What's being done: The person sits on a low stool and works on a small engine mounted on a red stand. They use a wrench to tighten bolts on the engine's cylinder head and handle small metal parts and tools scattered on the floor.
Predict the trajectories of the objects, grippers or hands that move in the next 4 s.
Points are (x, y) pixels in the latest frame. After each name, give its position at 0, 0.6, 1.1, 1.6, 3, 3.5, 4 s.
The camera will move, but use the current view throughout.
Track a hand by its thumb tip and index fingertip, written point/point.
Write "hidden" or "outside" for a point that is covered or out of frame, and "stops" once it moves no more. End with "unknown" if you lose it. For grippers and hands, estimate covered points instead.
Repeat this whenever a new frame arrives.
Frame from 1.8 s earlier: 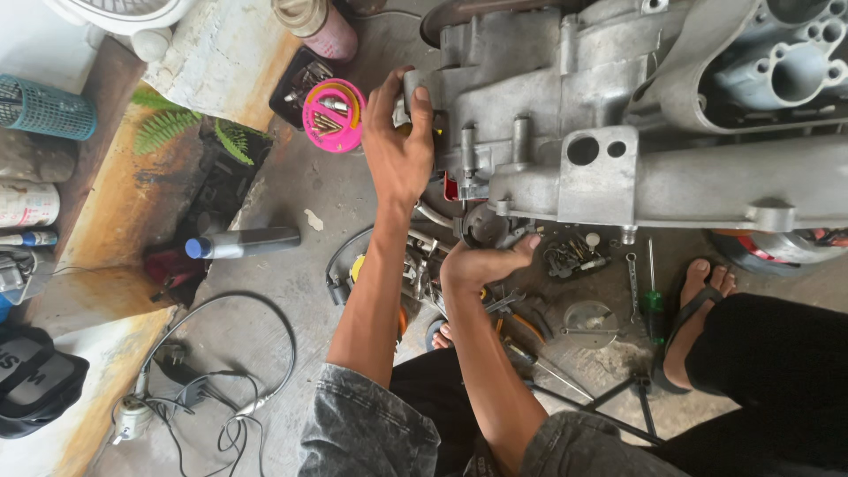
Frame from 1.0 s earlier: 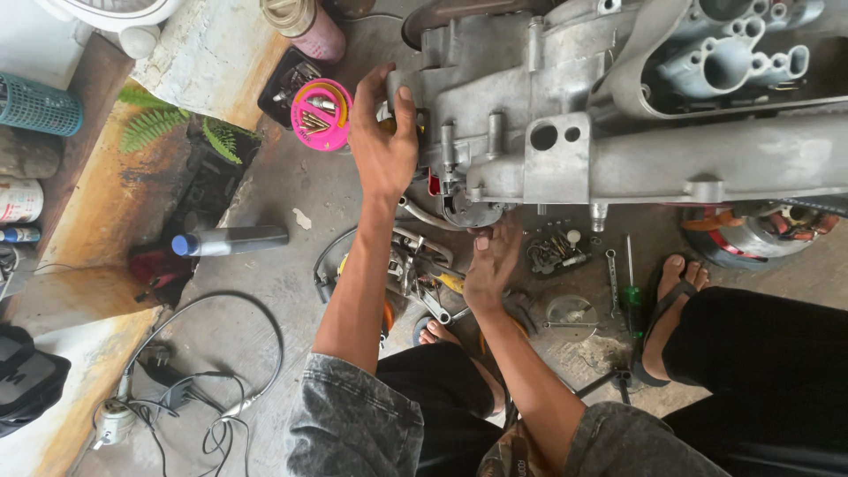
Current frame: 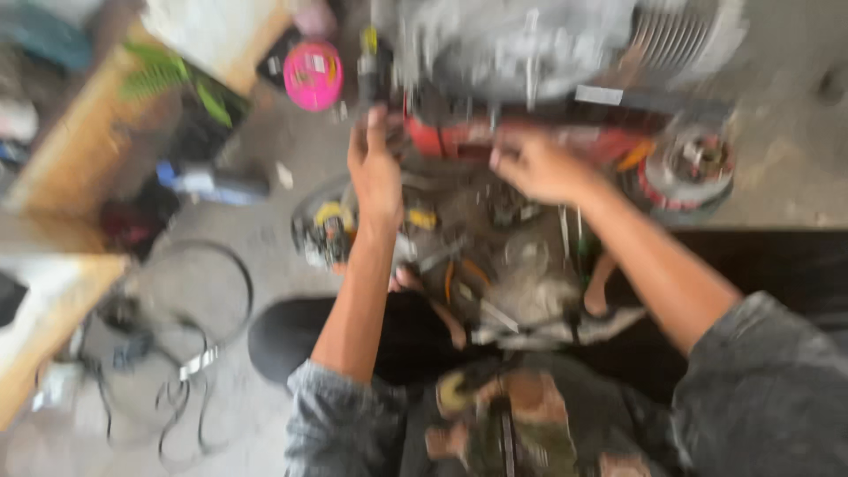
left hand: (377, 112)/(385, 109) (414, 152)/(422, 145) (430, 145)/(439, 138) (445, 142)/(453, 140) (446, 143)/(454, 140) (451, 143)/(459, 142) (453, 143)/(460, 143)
right hand: (492, 161)/(496, 161) (564, 150)/(560, 146) (556, 150)/(550, 145) (565, 140)/(557, 139) (512, 177)/(511, 171) (531, 157)/(530, 153) (527, 169)/(525, 163)

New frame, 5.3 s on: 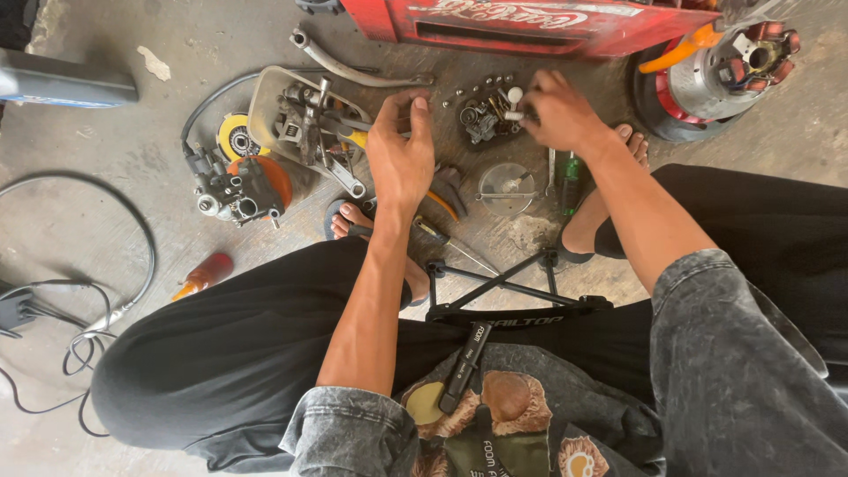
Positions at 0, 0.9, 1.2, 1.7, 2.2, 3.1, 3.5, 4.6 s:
small metal washer: hidden hidden hidden hidden hidden (393, 54) outside outside
left hand: (417, 102)/(428, 100) (417, 102)/(428, 100) (416, 105)/(426, 96) (418, 106)/(428, 97) (434, 112)/(440, 101) (374, 74)/(378, 71) stops
right hand: (520, 130)/(523, 110) (524, 111)/(525, 111) (518, 132)/(529, 124) (519, 133)/(528, 126) (519, 115)/(526, 105) (400, 55)/(400, 44) (412, 3)/outside outside

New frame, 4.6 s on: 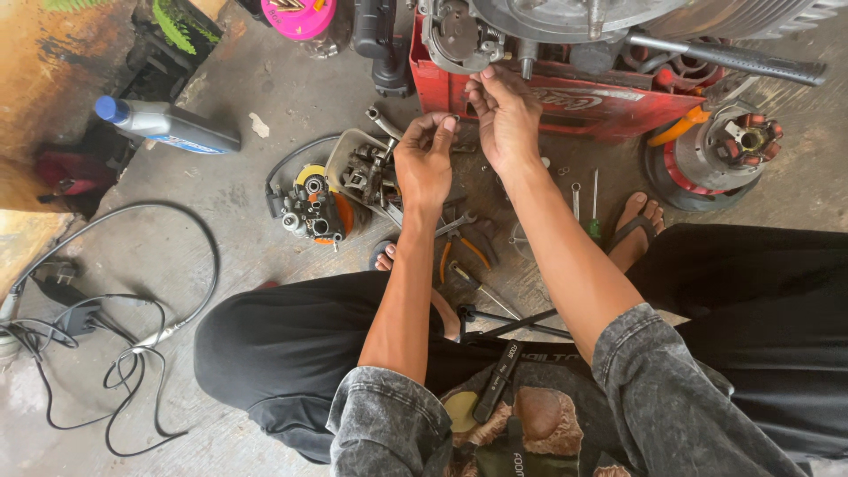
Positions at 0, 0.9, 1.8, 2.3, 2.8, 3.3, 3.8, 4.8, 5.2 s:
small metal washer: (454, 118) (450, 106) (428, 53) (428, 50) (429, 49) hidden hidden hidden hidden
left hand: (451, 121)/(453, 120) (448, 107)/(448, 106) (426, 58)/(427, 54) (426, 55)/(425, 52) (428, 52)/(428, 50) (424, 51)/(429, 52) (418, 49)/(427, 52) (444, 67)/(444, 69) (440, 82)/(435, 70)
right hand: (484, 71)/(487, 70) (485, 68)/(486, 68) (485, 71)/(483, 68) (485, 65)/(485, 65) (484, 65)/(485, 65) (486, 64)/(485, 66) (491, 62)/(482, 67) (545, 134)/(540, 133) (518, 148)/(515, 146)

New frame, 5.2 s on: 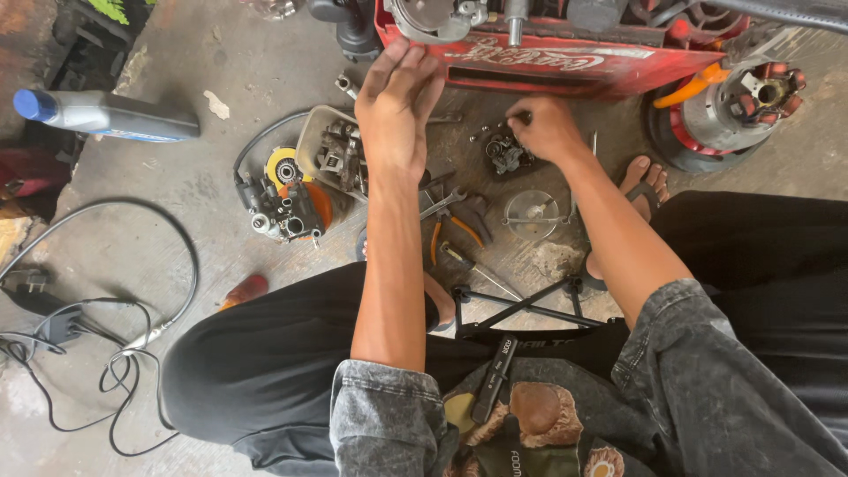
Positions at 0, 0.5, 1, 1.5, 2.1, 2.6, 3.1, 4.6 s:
small metal nut: hidden hidden (466, 100) (458, 51) (454, 50) (457, 47) (452, 50) hidden
left hand: (414, 65)/(408, 45) (390, 72)/(394, 61) (389, 40)/(397, 36) (423, 40)/(400, 33) (422, 44)/(395, 25) (422, 41)/(395, 26) (422, 42)/(397, 26) (362, 49)/(357, 35)
right hand: (511, 120)/(507, 118) (494, 136)/(492, 130) (467, 100)/(468, 99) (457, 63)/(466, 56) (455, 53)/(461, 51) (464, 54)/(453, 55) (454, 53)/(443, 61) (428, 138)/(423, 134)

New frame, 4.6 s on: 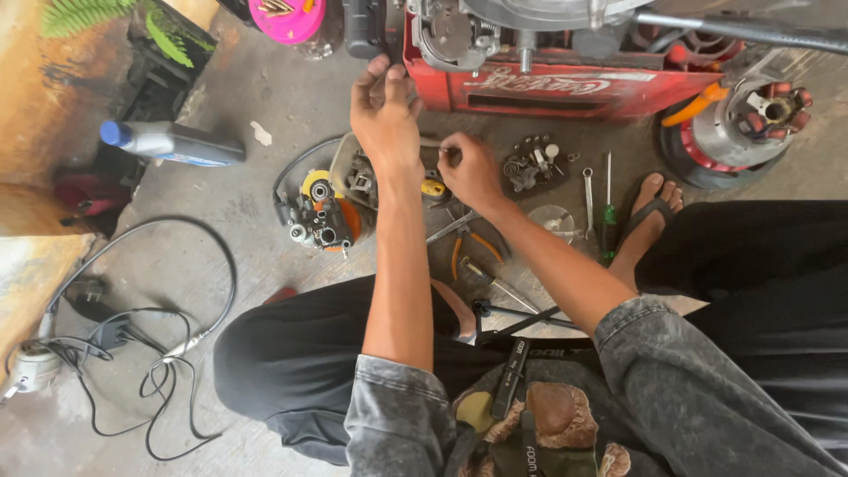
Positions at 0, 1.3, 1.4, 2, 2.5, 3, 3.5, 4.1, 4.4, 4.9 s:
left hand: (392, 73)/(388, 63) (394, 59)/(405, 46) (391, 64)/(405, 49) (387, 78)/(416, 58) (389, 80)/(414, 56) (387, 80)/(417, 55) (382, 77)/(409, 50) (381, 78)/(405, 51) stops
right hand: (448, 154)/(443, 150) (423, 68)/(426, 75) (425, 67)/(427, 74) (424, 65)/(423, 75) (423, 67)/(423, 69) (422, 72)/(423, 71) (426, 69)/(414, 66) stops

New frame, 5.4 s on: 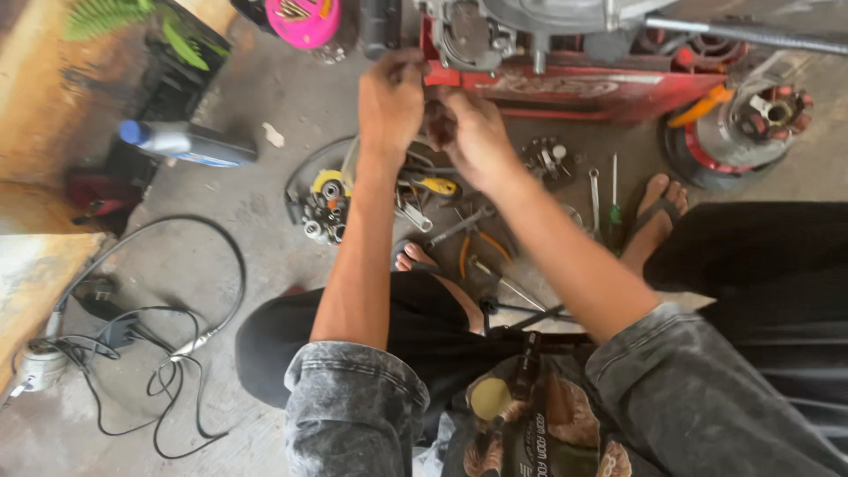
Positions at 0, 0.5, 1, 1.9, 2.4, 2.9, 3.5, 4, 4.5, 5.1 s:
Y-shaped socket wrench: hidden hidden hidden hidden (384, 169) (384, 169) (384, 169) (382, 162) (383, 167) (425, 150)
left hand: (406, 69)/(424, 53) (435, 63)/(446, 70) (444, 61)/(444, 72) (443, 61)/(444, 69) (300, 69)/(309, 54) (247, 96)/(252, 88) (273, 105)/(270, 114) (255, 94)/(235, 135) (232, 88)/(268, 112) (313, 92)/(329, 89)
right hand: (445, 89)/(428, 94) (544, 134)/(533, 141) (539, 133)/(528, 139) (573, 129)/(564, 138) (504, 137)/(493, 143) (489, 136)/(476, 142) (455, 171)/(448, 167) (400, 154)/(385, 140) (400, 148)/(392, 144) (461, 123)/(458, 113)

